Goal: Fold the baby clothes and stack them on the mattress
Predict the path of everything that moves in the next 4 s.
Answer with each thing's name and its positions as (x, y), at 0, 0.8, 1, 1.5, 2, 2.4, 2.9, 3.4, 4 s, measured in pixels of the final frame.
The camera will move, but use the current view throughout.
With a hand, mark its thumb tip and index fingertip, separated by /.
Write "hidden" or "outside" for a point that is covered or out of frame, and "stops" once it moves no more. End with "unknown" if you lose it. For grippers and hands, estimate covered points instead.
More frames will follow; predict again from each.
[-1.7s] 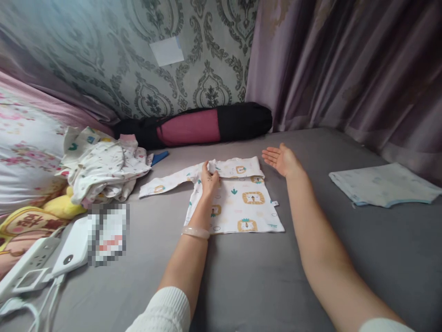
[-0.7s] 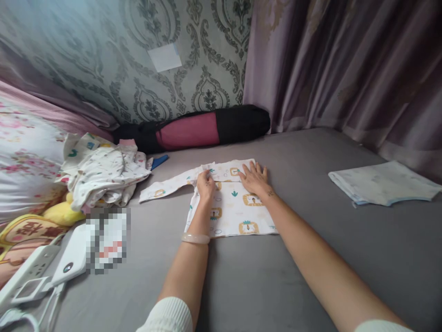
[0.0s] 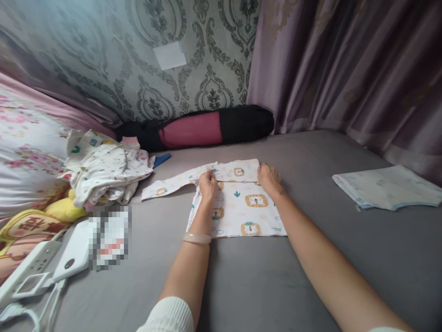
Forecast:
left hand: (212, 177)/(214, 170) (213, 178)/(215, 170) (217, 178)/(214, 169) (220, 178)/(220, 171) (222, 179)/(220, 173) (224, 177)/(221, 172) (224, 175)/(220, 169) (225, 178)/(221, 173) (215, 174)/(214, 169)
right hand: (260, 168)/(260, 169) (225, 172)/(232, 163) (225, 172)/(231, 164) (222, 175)/(221, 168) (234, 171)/(246, 162) (245, 168)/(253, 160) (241, 167)/(249, 160) (239, 169)/(247, 162) (224, 176)/(226, 167)

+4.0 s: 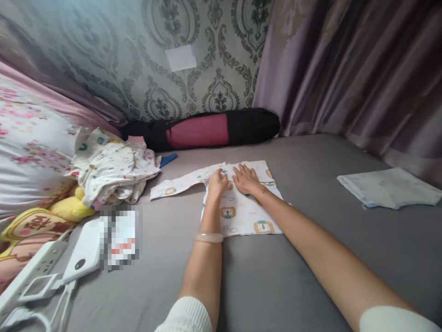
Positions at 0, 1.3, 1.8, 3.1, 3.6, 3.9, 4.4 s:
left hand: (225, 175)/(223, 169) (163, 188)/(153, 193) unknown

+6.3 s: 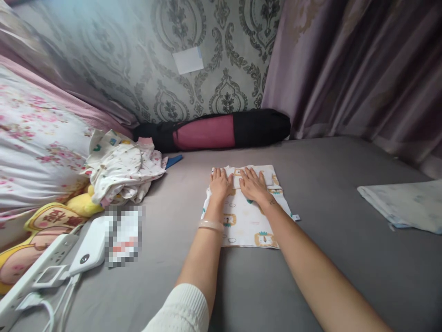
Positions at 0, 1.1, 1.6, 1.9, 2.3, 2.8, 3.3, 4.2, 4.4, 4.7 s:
left hand: (231, 175)/(224, 170) (228, 174)/(222, 168) (236, 177)/(232, 170) (230, 185)/(228, 176) (214, 188)/(212, 182) (209, 189)/(206, 192) (208, 197)/(204, 200) (203, 235)/(196, 237) (203, 237)/(196, 240) (202, 236)/(197, 234)
right hand: (241, 179)/(241, 171) (258, 173)/(262, 167) (243, 180)/(242, 172) (250, 184)/(250, 175) (274, 188)/(271, 179) (279, 190)/(279, 190) (282, 198)/(283, 194) (298, 242)/(306, 246) (299, 242)/(305, 247) (300, 240)/(296, 232)

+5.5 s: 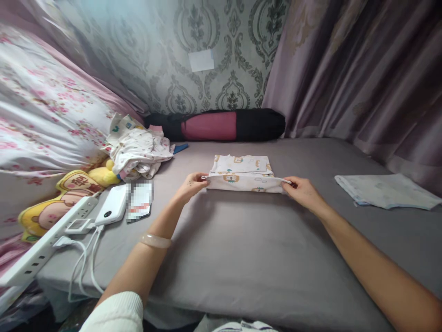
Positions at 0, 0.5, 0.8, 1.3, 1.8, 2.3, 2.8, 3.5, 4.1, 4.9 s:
left hand: (212, 183)/(211, 178) (213, 164)/(213, 168) (213, 160)/(215, 164) (215, 156)/(216, 160) (215, 156)/(216, 160) (223, 156)/(220, 153) (237, 163)/(235, 157) (236, 164)/(231, 158) (225, 163)/(219, 159) (230, 163)/(225, 159)
right hand: (283, 184)/(279, 183) (276, 166)/(275, 168) (273, 161)/(274, 163) (269, 157)/(271, 159) (268, 157)/(271, 159) (263, 156)/(264, 154) (240, 164)/(237, 157) (242, 164)/(244, 158) (257, 162)/(263, 158) (253, 163)/(256, 158)

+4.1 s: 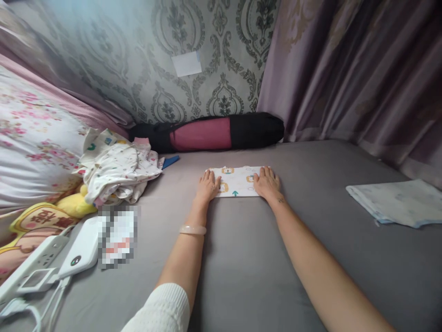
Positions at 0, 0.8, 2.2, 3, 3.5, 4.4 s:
left hand: (220, 177)/(213, 172) (226, 178)/(219, 172) (236, 180)/(232, 172) (232, 180)/(230, 173) (213, 176)/(213, 172) (201, 176)/(204, 174)
right hand: (256, 174)/(262, 168) (252, 176)/(254, 169) (241, 178)/(241, 170) (235, 180)/(233, 172) (231, 178)/(231, 171) (215, 178)/(217, 170)

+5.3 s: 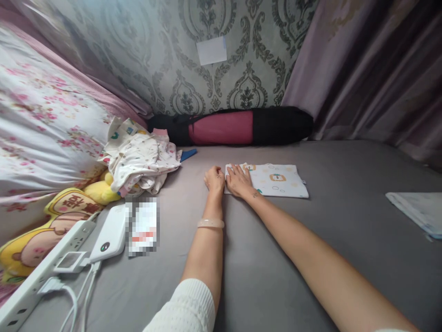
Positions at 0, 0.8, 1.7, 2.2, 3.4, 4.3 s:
left hand: (219, 171)/(221, 169) (224, 164)/(225, 163) (252, 177)/(252, 169) (254, 176)/(251, 169) (250, 175)/(243, 168) (249, 176)/(244, 168)
right hand: (228, 176)/(228, 168) (233, 173)/(233, 165) (258, 176)/(256, 168) (260, 177)/(260, 168) (273, 173)/(276, 166) (284, 172)/(286, 168)

